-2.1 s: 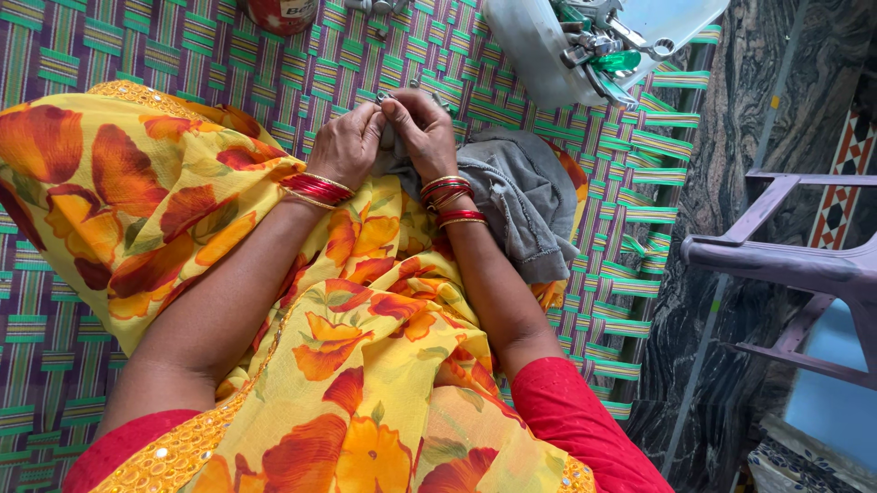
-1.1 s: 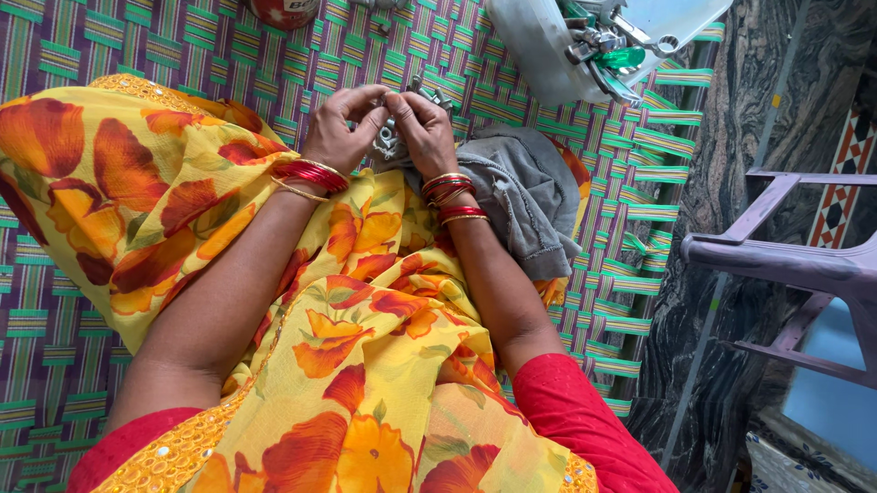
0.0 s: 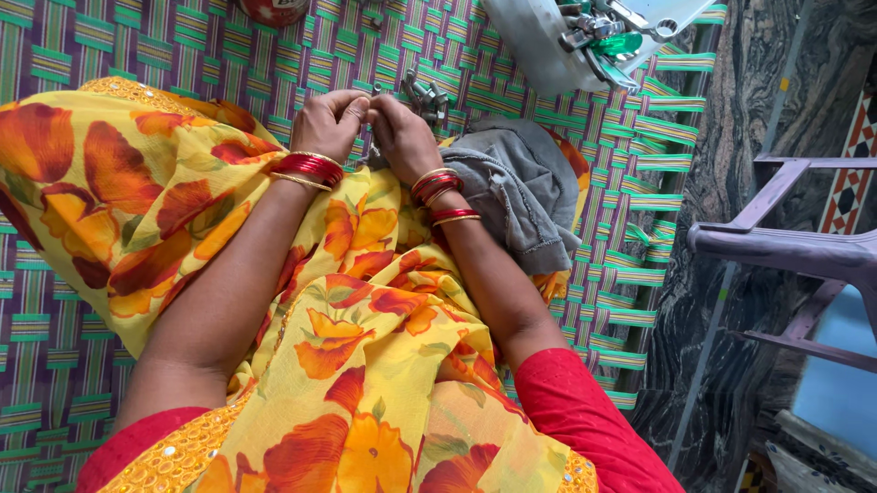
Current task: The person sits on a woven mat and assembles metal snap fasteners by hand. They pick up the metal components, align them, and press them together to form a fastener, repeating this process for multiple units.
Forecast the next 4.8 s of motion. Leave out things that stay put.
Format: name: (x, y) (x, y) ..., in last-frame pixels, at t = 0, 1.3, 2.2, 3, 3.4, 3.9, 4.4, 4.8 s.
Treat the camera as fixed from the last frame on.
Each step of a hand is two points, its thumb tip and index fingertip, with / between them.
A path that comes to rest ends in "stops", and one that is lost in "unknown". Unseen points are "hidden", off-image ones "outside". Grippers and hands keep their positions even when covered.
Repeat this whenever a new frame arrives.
grey cloth: (515, 186) (508, 233) (517, 188) (526, 192) (521, 180) (520, 190) (511, 193) (511, 189)
small metal bolt: (371, 100) (352, 102) hidden hidden hidden hidden hidden hidden
round-headed metal bolt: hidden hidden hidden (342, 79) (365, 106) (379, 108) (354, 109) (354, 110)
left hand: (365, 102)/(364, 101) (346, 104)/(341, 89) (382, 111)/(403, 95) (348, 88)/(351, 79) (372, 120)/(379, 121) (375, 118)/(373, 112) (357, 119)/(352, 114) (354, 117)/(348, 120)
right hand: (372, 113)/(372, 107) (391, 145)/(394, 171) (354, 178)/(351, 180) (369, 156)/(364, 151) (383, 97)/(382, 84) (388, 106)/(375, 96) (365, 122)/(357, 108) (370, 113)/(362, 89)

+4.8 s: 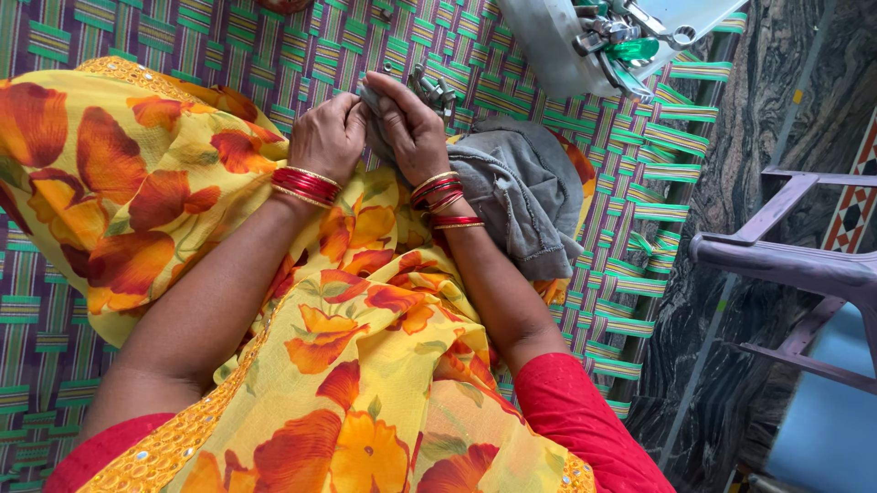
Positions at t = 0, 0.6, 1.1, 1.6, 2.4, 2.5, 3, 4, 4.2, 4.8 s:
round-headed metal bolt: (363, 99) (361, 98) (376, 99) (373, 105) (378, 110) (373, 103) (374, 107) (378, 95) stops
left hand: (362, 106)/(356, 109) (359, 104)/(359, 115) (376, 105)/(369, 115) (368, 101)/(358, 116) (372, 98)/(364, 123) (380, 108)/(364, 122) (374, 114)/(361, 119) (371, 98)/(374, 130) (360, 90)/(370, 127) (371, 101)/(379, 133)
right hand: (380, 103)/(372, 78) (370, 102)/(369, 91) (386, 97)/(380, 94) (382, 101)/(377, 91) (382, 100)/(375, 87) (384, 100)/(378, 90) (382, 100)/(387, 91) (379, 101)/(373, 75) (382, 107)/(381, 83) (388, 105)/(375, 89)

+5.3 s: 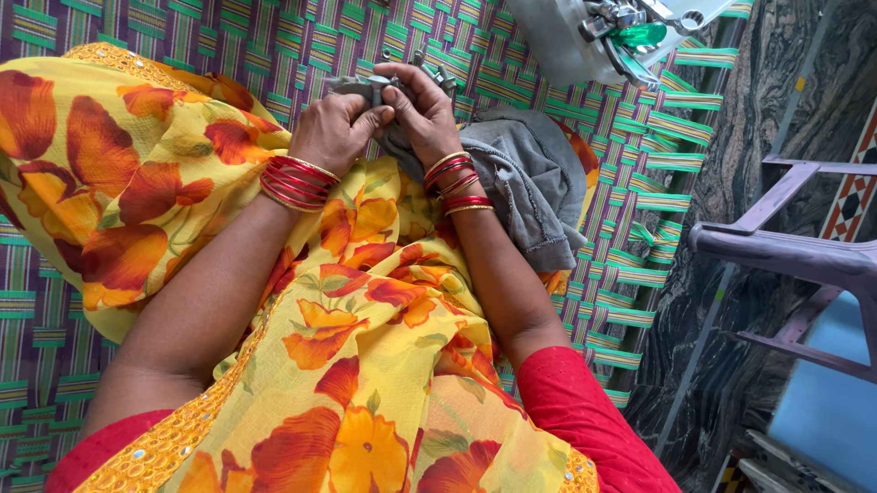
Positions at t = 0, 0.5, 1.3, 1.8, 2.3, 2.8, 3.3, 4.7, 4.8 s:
round-headed metal bolt: (375, 88) (378, 90) (342, 97) (355, 100) (368, 95) stops
left hand: (390, 111)/(374, 121) (380, 106)/(387, 67) (333, 81)/(345, 70) (350, 88)/(361, 83) (362, 99)/(366, 76) (364, 92)/(367, 91) (371, 99)/(377, 102) (360, 90)/(372, 92) (359, 89)/(371, 92)
right hand: (388, 92)/(380, 71) (395, 89)/(398, 84) (419, 72)/(424, 61) (362, 107)/(361, 93) (383, 101)/(387, 86) (373, 110)/(370, 85) (383, 108)/(374, 90) (390, 82)/(392, 69) (390, 83)/(392, 69)

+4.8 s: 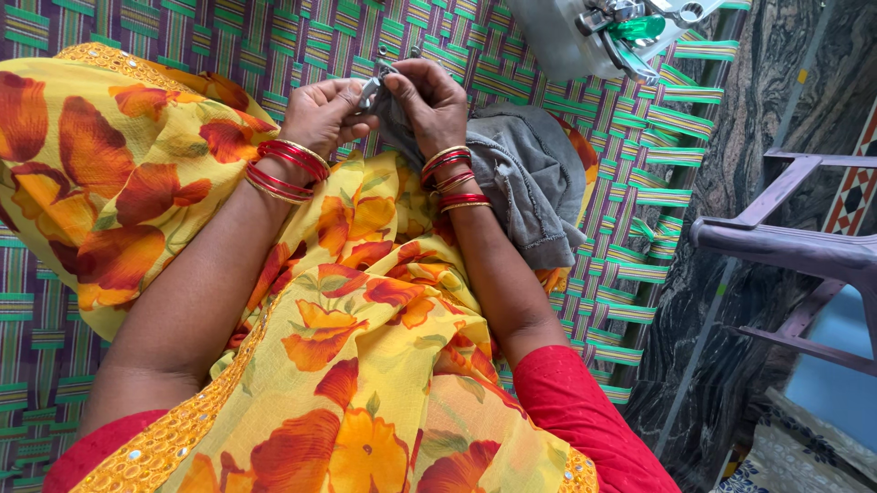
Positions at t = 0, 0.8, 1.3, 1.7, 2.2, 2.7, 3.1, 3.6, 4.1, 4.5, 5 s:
small metal bolt: hidden hidden (375, 83) (380, 83) (408, 75) (408, 83) (402, 85) (397, 82) (396, 88) (394, 80) (399, 76)
right hand: (387, 79)/(389, 64) (444, 55)/(441, 61) (501, 65)/(516, 62) (459, 72)/(466, 60) (415, 81)/(416, 70) (427, 74)/(417, 67) (412, 81)/(407, 72) (410, 81)/(409, 75) (406, 82)/(407, 76) (404, 84)/(412, 70) (404, 82)/(412, 69)

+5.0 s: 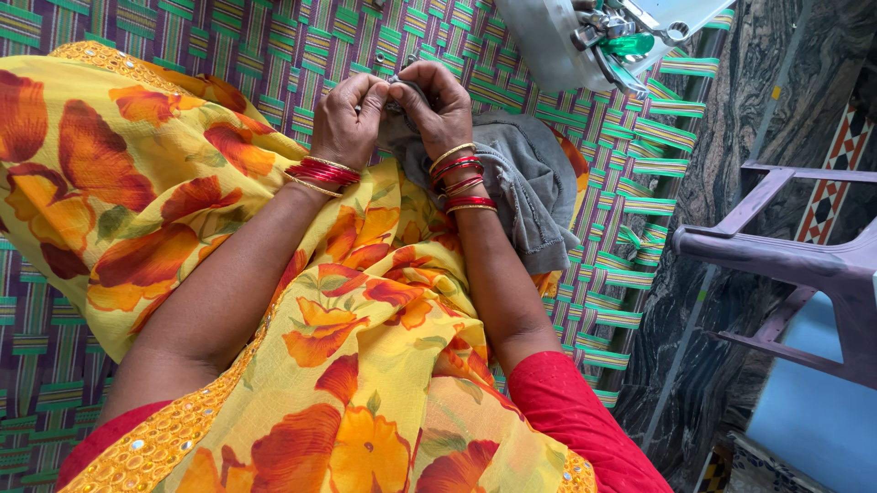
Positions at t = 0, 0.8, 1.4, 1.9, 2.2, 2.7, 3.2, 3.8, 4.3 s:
grey cloth: (511, 181) (512, 181) (512, 182) (517, 188) (517, 183) (525, 176) (525, 179) (529, 171) (533, 170)
metal bolt with nut: hidden hidden hidden hidden hidden hidden (385, 73) (408, 82) (411, 77)
left hand: (385, 82)/(385, 94) (390, 85)/(388, 86) (386, 86)/(381, 78) (368, 55)/(366, 49) unknown
right hand: (396, 90)/(404, 77) (403, 87)/(405, 77) (404, 89)/(401, 81) (377, 143)/(378, 140) (369, 167)/(366, 160) (423, 124)/(413, 110) (427, 93)/(423, 85) (417, 85)/(423, 87) (422, 79)/(426, 77)

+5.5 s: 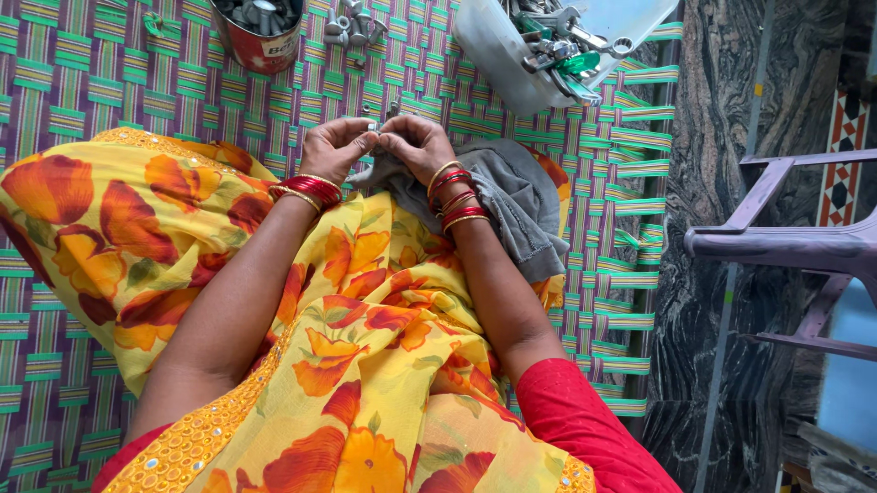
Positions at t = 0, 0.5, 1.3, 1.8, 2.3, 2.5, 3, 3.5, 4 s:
left hand: (373, 137)/(371, 125) (378, 141)/(381, 123) (359, 117)/(365, 113) (377, 136)/(374, 122) (381, 146)/(373, 139) (374, 141)/(368, 135) (377, 140)/(380, 135) (361, 120)/(368, 125) (370, 127)/(366, 114)
right hand: (383, 137)/(381, 132) (388, 125)/(391, 120) (379, 136)/(382, 125) (394, 122)/(396, 110) (385, 129)/(385, 121) (379, 142)/(379, 132) (383, 133)/(384, 126) (387, 126)/(388, 126) (379, 135)/(381, 124)

